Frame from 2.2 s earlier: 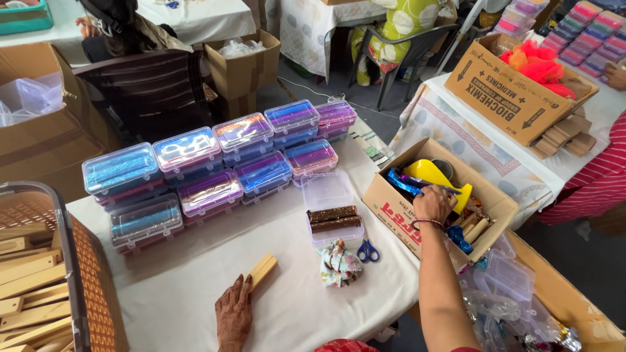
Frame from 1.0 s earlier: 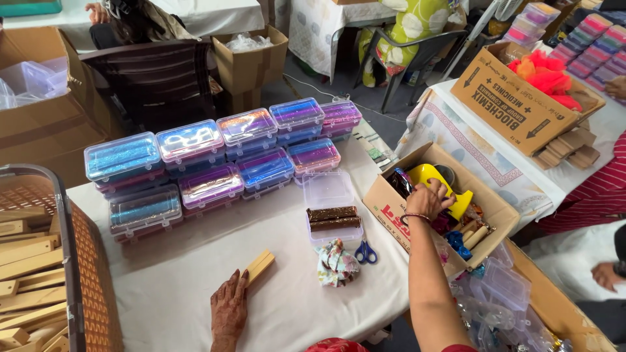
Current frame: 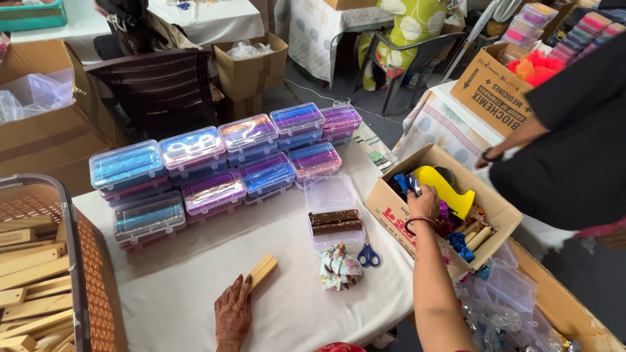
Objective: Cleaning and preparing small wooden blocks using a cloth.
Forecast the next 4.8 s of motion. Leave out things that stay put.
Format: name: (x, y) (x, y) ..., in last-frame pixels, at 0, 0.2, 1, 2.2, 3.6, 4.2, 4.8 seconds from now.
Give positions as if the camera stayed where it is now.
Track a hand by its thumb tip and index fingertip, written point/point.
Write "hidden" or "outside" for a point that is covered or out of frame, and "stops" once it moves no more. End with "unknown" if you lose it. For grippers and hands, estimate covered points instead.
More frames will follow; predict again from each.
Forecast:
first bunch of wooden blocks: (260, 272) (259, 271) (260, 270) (261, 270) (262, 276) (194, 263) (201, 246)
purple and silver foil sheet: hidden hidden hidden hidden (431, 176) (243, 241) (255, 277)
blue foil sheet: (407, 184) (406, 181) (427, 194) (416, 179) hidden (432, 195) (432, 195)
left hand: (248, 296)/(247, 277) (247, 296)/(246, 276) (249, 296)/(247, 275) (249, 296)/(248, 275) (246, 299)/(251, 276) (198, 288)/(183, 274) (190, 283)/(178, 262)
right hand: (411, 188)/(417, 188) (410, 184)/(416, 182) (402, 180)/(403, 179) (424, 179)/(426, 181) (434, 175)/(436, 174) (252, 276)/(245, 271) (233, 258)/(234, 254)

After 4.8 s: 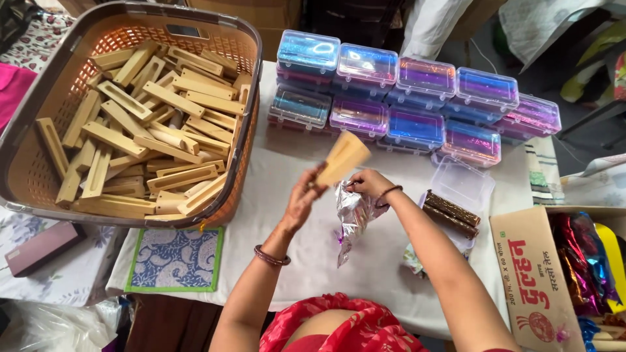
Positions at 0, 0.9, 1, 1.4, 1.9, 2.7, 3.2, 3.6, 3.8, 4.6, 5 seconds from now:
first bunch of wooden blocks: (340, 161) (337, 216) (335, 206) (339, 199) (344, 220) (347, 222) (349, 228) (347, 222) hidden hidden hidden
purple and silver foil sheet: (354, 215) (338, 216) (336, 214) (338, 217) (345, 216) (343, 213) (344, 210) (345, 208) (343, 209) stops
left hand: (317, 184)/(316, 163) (323, 223)/(320, 207) (322, 218)/(318, 205) (334, 214)/(327, 206) (332, 231)/(330, 212) (326, 228)/(333, 214) (330, 235)/(335, 221) (332, 236)/(325, 222) (327, 220)/(320, 219) (320, 215)/(312, 204) (317, 214)/(313, 205)
right hand: (347, 188)/(348, 186) (361, 217)/(367, 216) (361, 217)/(363, 217) (356, 216)/(364, 213) (360, 225)/(355, 201) (357, 236)/(360, 208) (365, 249)/(363, 233) (366, 225)/(372, 221) (364, 220)/(370, 218) (342, 228)/(343, 219) (354, 226)/(344, 213)

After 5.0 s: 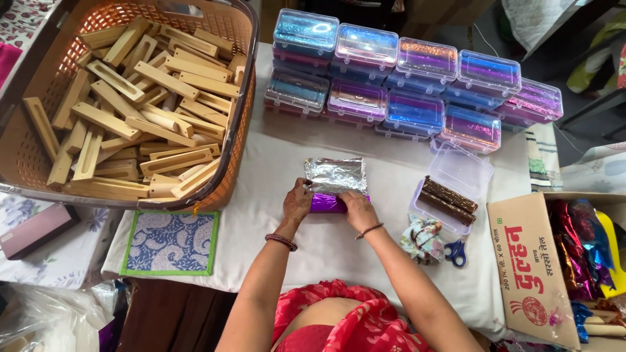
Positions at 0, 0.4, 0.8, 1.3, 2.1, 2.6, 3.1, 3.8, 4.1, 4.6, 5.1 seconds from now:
purple and silver foil sheet: (336, 188) (337, 190) (341, 186) (341, 189) (340, 198) (342, 200) stops
left hand: (313, 192)/(309, 183) (339, 213)/(336, 200) (337, 209)/(336, 198) (331, 201)/(333, 198) (327, 198)/(330, 195) (328, 198)/(312, 184) (319, 199)/(326, 192) (323, 203)/(322, 197) (323, 204)/(324, 200) (327, 196)/(326, 193) (324, 202)/(325, 194)
right hand: (351, 204)/(340, 191) (345, 216)/(341, 193) (352, 214)/(351, 194) (357, 190)/(371, 179) (353, 198)/(354, 189) (354, 203)/(358, 200) (355, 203)/(359, 200) (362, 210)/(357, 198) (362, 210)/(357, 198) (358, 200)/(359, 196) (360, 209)/(360, 197)

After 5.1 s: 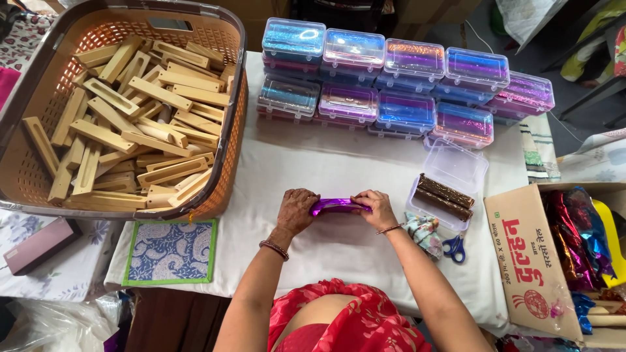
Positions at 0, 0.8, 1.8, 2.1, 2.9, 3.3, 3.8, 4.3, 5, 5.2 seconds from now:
purple and silver foil sheet: (339, 205) (339, 199) (340, 192) (342, 192) (347, 193) (335, 196) (432, 191) (437, 200) (430, 201) (430, 203)
left hand: (318, 206)/(318, 198) (318, 201)/(319, 194) (319, 187)/(321, 186) (320, 200)/(322, 187) (317, 194)/(323, 186) (318, 198)/(324, 189) (325, 213)/(325, 191) (323, 211)/(320, 196) stops
right hand: (354, 211)/(353, 199) (356, 204)/(356, 197) (355, 190)/(355, 187) (356, 201)/(355, 189) (372, 209)/(375, 188) (351, 196)/(343, 189) (446, 204)/(447, 193) (456, 214)/(452, 203) (447, 214)/(445, 202) (446, 213)/(445, 202)

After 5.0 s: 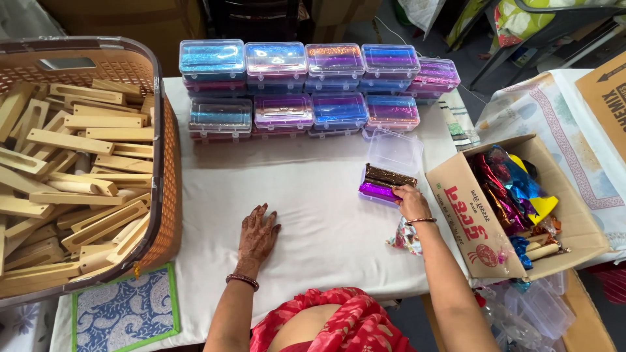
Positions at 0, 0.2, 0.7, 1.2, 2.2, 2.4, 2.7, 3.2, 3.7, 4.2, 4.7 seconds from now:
purple and silver foil sheet: (380, 192) (380, 193) (378, 194) (385, 199) (381, 198) (357, 204) (275, 186) (213, 117) (221, 123) stops
clear hinged plastic box: (387, 185) (387, 185) (387, 185) (390, 190) (388, 191) (362, 197) (272, 176) (212, 107) (221, 114) stops
left hand: (278, 226)/(273, 212) (278, 226)/(274, 212) (277, 225)/(273, 211) (279, 226)/(274, 212) (278, 226)/(272, 211) (276, 230)/(271, 214) (275, 239)/(271, 219) (276, 242)/(271, 225) (272, 238)/(268, 221) (268, 236)/(262, 222) (189, 191)/(180, 178)
right hand: (397, 201)/(392, 190) (396, 200)/(392, 190) (388, 207)/(391, 192) (412, 172)/(421, 172) (382, 213)/(393, 190) (371, 210)/(371, 195) (295, 188)/(287, 175) (230, 129)/(227, 111) (286, 189)/(282, 159) (319, 223)/(313, 195) (322, 235)/(319, 214)

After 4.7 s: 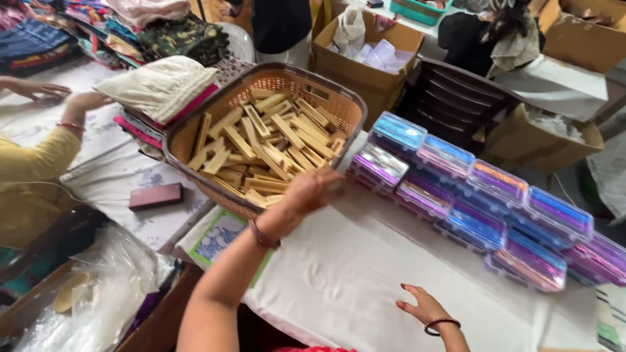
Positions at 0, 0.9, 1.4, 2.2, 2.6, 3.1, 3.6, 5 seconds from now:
floral cloth: outside outside outside outside outside (437, 300) (427, 263) (405, 244)
second bunch of wooden blocks: hidden hidden (291, 170) (394, 258) (391, 275) (401, 274) (394, 270) (407, 272)
left hand: (344, 191)/(343, 181) (244, 150)/(244, 140) (276, 162)/(286, 155) (378, 257)/(382, 248) (378, 287)/(379, 259) (389, 277)/(388, 262) (383, 274)/(397, 255) (377, 274)/(377, 250)
right hand: (396, 302)/(403, 284) (389, 270)/(408, 265) (386, 272)/(406, 267) (424, 329)/(443, 316) outside (408, 314)/(404, 301) (414, 285)/(413, 268) (382, 273)/(388, 255)

